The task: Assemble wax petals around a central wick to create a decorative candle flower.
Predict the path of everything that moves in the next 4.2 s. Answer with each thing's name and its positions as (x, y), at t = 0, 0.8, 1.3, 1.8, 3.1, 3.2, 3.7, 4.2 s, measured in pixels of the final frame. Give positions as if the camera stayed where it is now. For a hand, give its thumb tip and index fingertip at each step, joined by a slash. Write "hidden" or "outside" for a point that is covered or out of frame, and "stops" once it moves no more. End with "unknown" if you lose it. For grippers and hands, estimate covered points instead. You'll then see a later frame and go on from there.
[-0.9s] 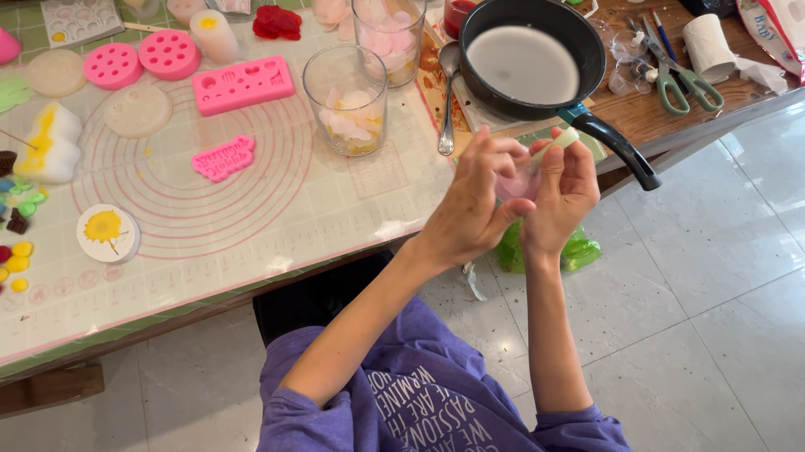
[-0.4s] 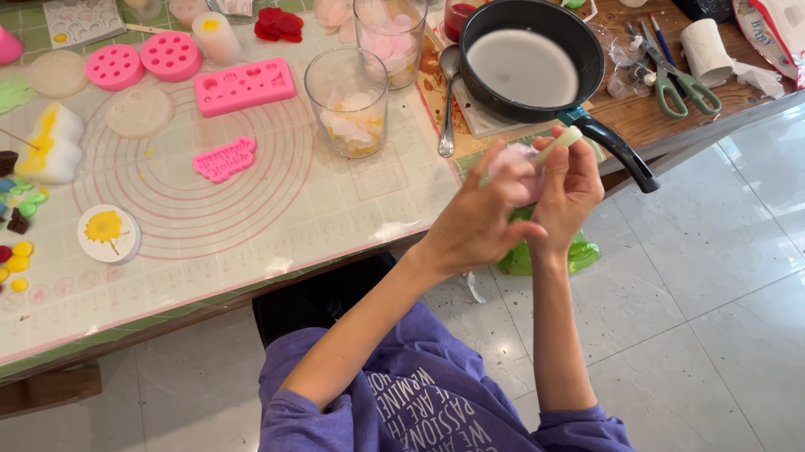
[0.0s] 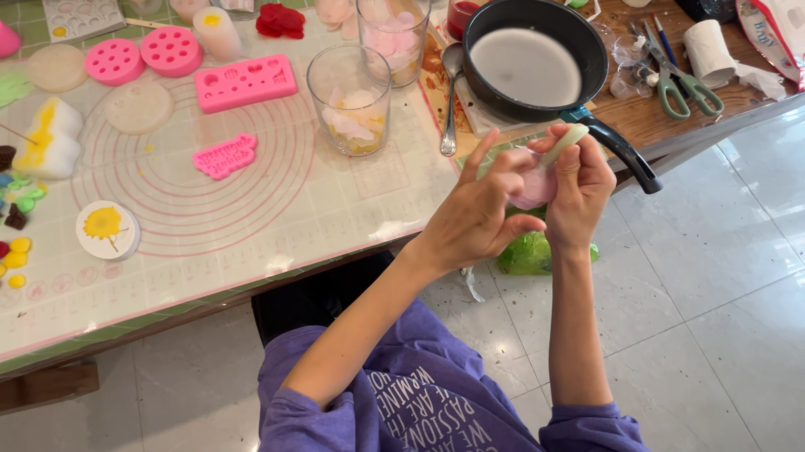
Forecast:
pink wax flower with pale green stem: (535, 180) (585, 194) (601, 184) (537, 179) (555, 158) (562, 161) (527, 179) (527, 179)
left hand: (547, 231)/(518, 189) (529, 202)/(512, 197) (536, 260)/(541, 224) (484, 158)/(489, 146) (540, 210)/(565, 106) (518, 170)/(544, 82) (353, 70)/(356, 63) (356, 93)/(363, 80)
right hand: (571, 144)/(555, 130) (647, 155)/(625, 146) (671, 138)/(653, 131) (590, 151)/(572, 139) (553, 156)/(528, 140) (565, 152)/(545, 134) (559, 150)/(541, 141) (559, 149)/(557, 131)

